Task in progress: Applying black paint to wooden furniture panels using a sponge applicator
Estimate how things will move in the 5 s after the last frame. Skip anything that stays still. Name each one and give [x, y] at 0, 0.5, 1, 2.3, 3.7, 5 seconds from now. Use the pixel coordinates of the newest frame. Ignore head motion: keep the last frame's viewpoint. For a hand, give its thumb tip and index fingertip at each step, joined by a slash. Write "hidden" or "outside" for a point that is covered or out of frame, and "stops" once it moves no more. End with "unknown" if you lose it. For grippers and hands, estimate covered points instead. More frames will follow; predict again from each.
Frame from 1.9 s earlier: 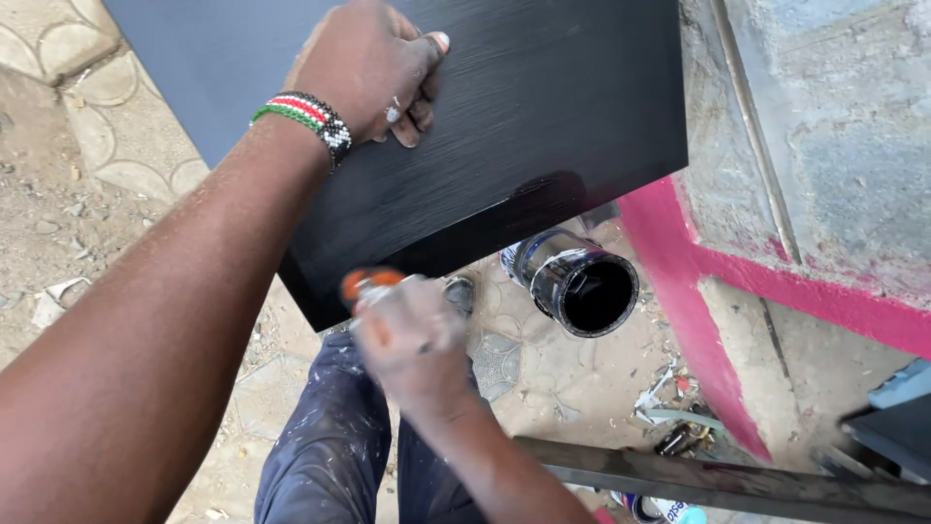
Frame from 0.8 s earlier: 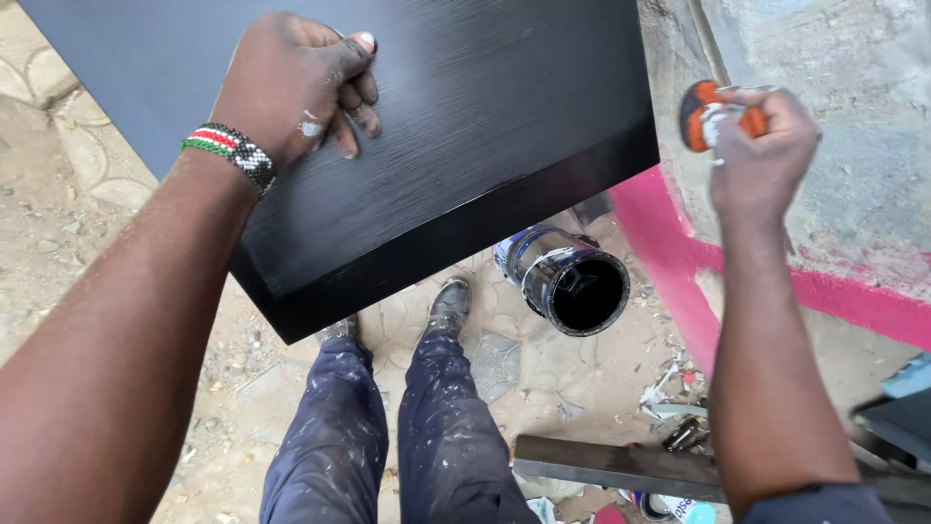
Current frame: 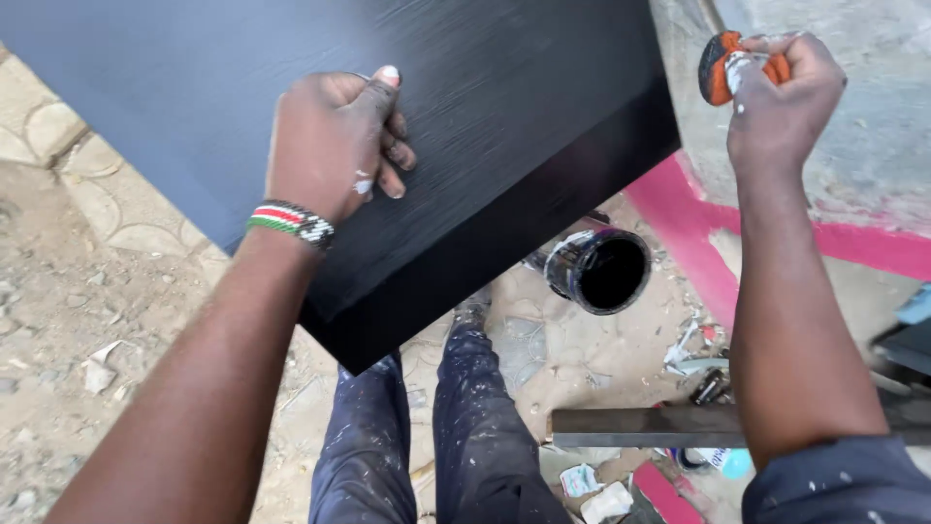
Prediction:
orange cloth-wrapped sponge applicator: [730, 68] [480, 201] [293, 288] [602, 308] [588, 290] [588, 287]
left hand: [395, 70]/[399, 138] [392, 78]/[407, 128] outside/[359, 64] [553, 368]/[560, 368] [571, 316]/[556, 303] [565, 314]/[558, 286]
right hand: [725, 74]/[725, 65] [497, 209]/[512, 241] [307, 301]/[317, 322] [602, 309]/[600, 298] [588, 279]/[589, 283] [592, 269]/[592, 279]

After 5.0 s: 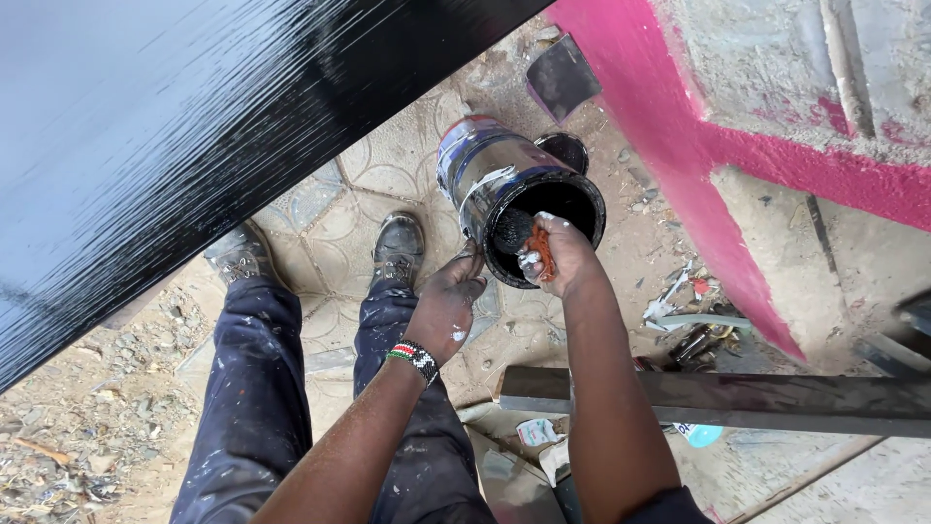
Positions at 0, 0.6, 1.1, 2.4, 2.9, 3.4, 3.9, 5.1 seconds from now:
orange cloth-wrapped sponge applicator: [527, 242] [601, 249] outside outside outside outside hidden outside
left hand: [486, 280]/[484, 240] [439, 316]/[453, 325] unknown
right hand: [534, 217]/[534, 230] [616, 228]/[570, 216] outside outside outside outside unknown

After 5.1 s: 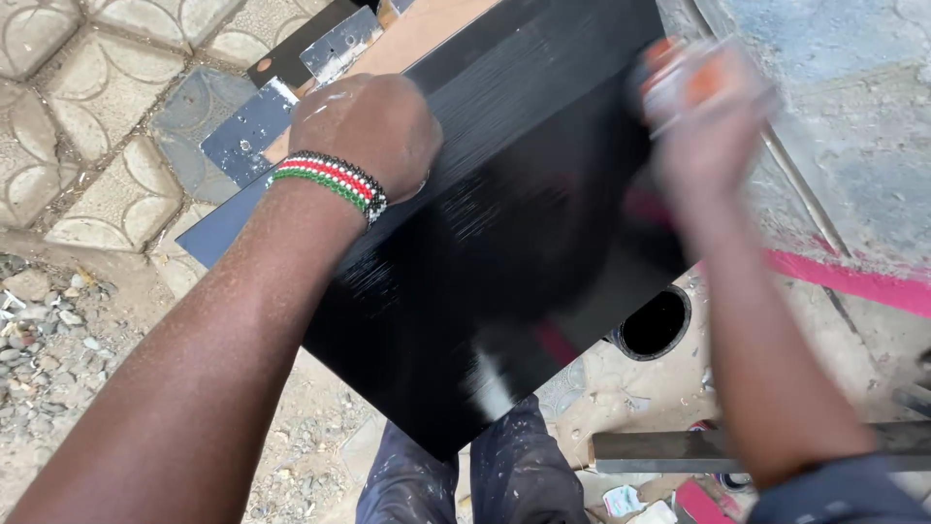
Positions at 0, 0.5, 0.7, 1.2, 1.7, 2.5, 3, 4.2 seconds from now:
orange cloth-wrapped sponge applicator: [668, 76] [245, 469] [473, 450] [627, 333] [610, 317] [608, 318] [628, 337] [719, 321]
left hand: [404, 128]/[389, 150] [403, 148]/[390, 161] [497, 267]/[451, 320] [590, 434]/[598, 414] [593, 399]/[586, 387] [601, 397]/[592, 388] [615, 372]/[595, 348] [661, 348]/[649, 383]
right hand: [689, 58]/[665, 59] [219, 462]/[250, 467] [474, 455]/[471, 424] [630, 331]/[634, 322] [614, 308]/[609, 299] [610, 310]/[606, 299] [628, 328]/[627, 328] [747, 308]/[701, 292]

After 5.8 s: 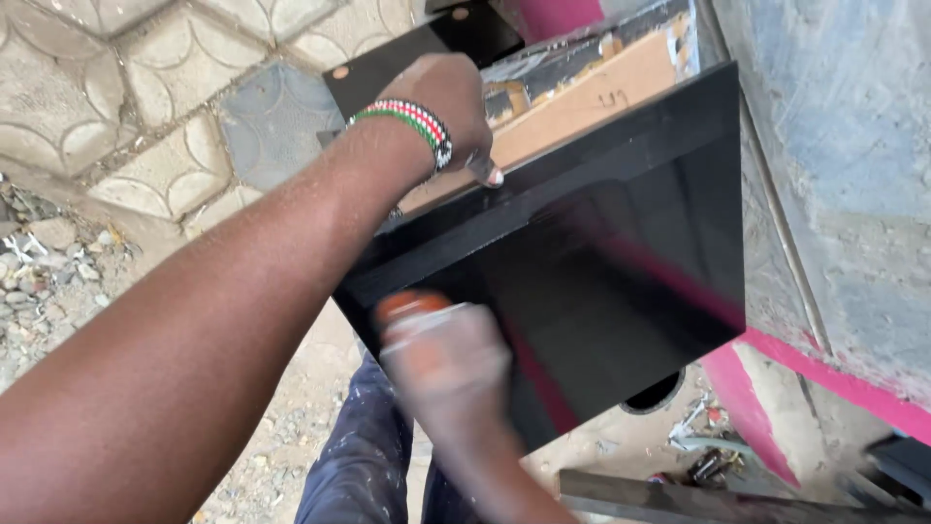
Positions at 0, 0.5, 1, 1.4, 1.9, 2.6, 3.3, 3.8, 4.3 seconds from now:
orange cloth-wrapped sponge applicator: [412, 314] [397, 317] [664, 160] [772, 93] [587, 144] [325, 273] [670, 67] [201, 339] [673, 411]
left hand: [500, 182]/[460, 148] [511, 178]/[469, 139] [495, 167]/[439, 149] [517, 141]/[456, 148] [495, 147]/[509, 147] [550, 45]/[488, 143] [544, 54]/[472, 139] outside/[299, 6] unknown
right hand: [431, 286]/[431, 295] [391, 339]/[397, 357] [657, 147]/[653, 163] [778, 89]/[747, 95] [605, 154]/[596, 165] [334, 267]/[342, 279] [652, 47]/[664, 61] [233, 338]/[235, 319] [664, 427]/[690, 411]

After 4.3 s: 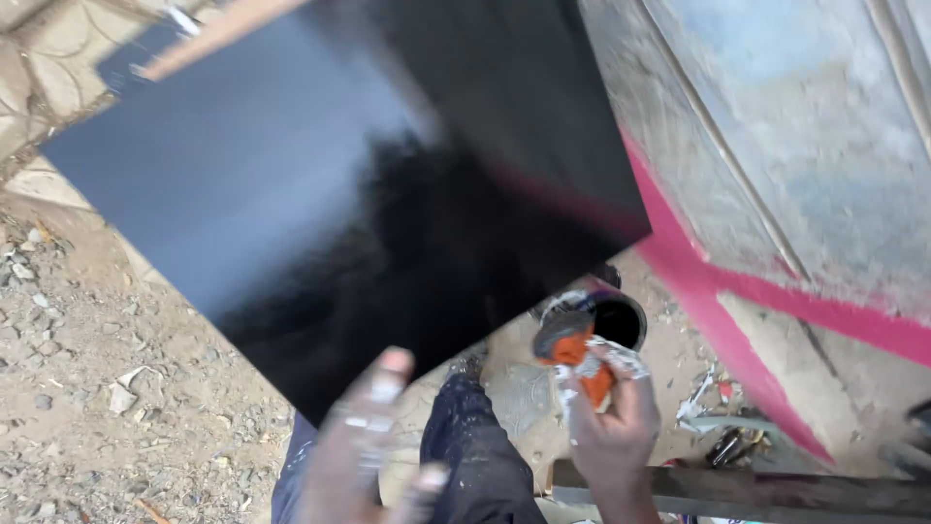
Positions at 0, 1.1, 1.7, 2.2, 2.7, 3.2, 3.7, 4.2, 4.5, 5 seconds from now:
orange cloth-wrapped sponge applicator: [573, 354] [576, 327] [596, 347] [599, 365] [587, 356] [605, 353] [599, 362] [599, 359] [596, 357] [611, 349]
right hand: [565, 373]/[591, 351] [580, 318]/[574, 312] [599, 336]/[596, 333] [602, 356]/[598, 352] [585, 352]/[584, 344] [608, 347]/[607, 347] [604, 353]/[605, 351] [600, 342]/[605, 349] [598, 342]/[597, 352] [616, 343]/[611, 340]

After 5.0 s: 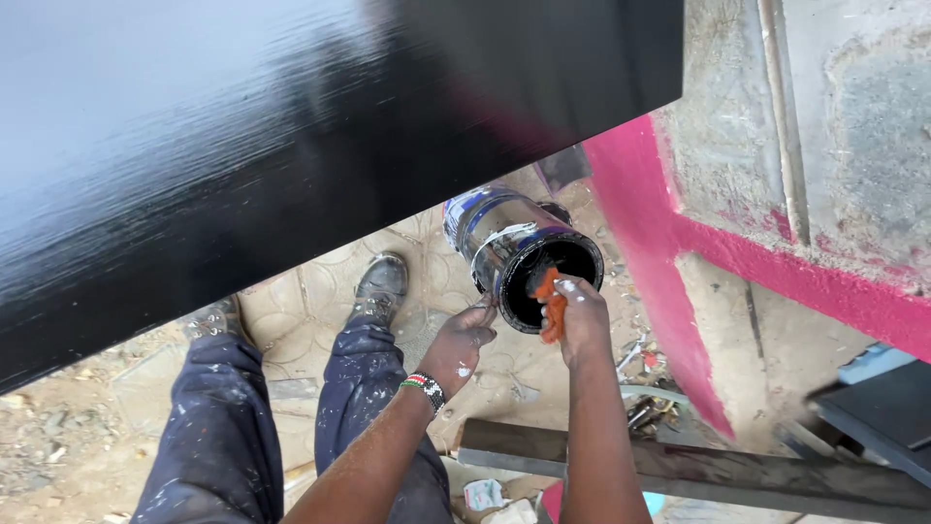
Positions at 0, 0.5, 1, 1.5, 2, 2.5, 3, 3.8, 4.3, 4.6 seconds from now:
orange cloth-wrapped sponge applicator: [547, 294] [522, 310] [550, 305] [696, 90] outside [495, 135] [704, 22] [253, 106] outside [153, 58]
left hand: [498, 337]/[497, 300] [503, 342]/[503, 302] [492, 343]/[494, 301] [364, 305]/[390, 253] [343, 340]/[361, 310] [396, 334]/[424, 265] [360, 318]/[395, 264] [404, 332]/[434, 264] [373, 334]/[407, 265] [399, 323]/[421, 267]
right hand: [554, 287]/[549, 284] [532, 303]/[526, 288] [567, 294]/[555, 297] [724, 95]/[733, 78] [16, 419]/[53, 423] [518, 138]/[516, 113] [741, 13]/outside [273, 108]/[280, 91] outside [186, 52]/[172, 27]

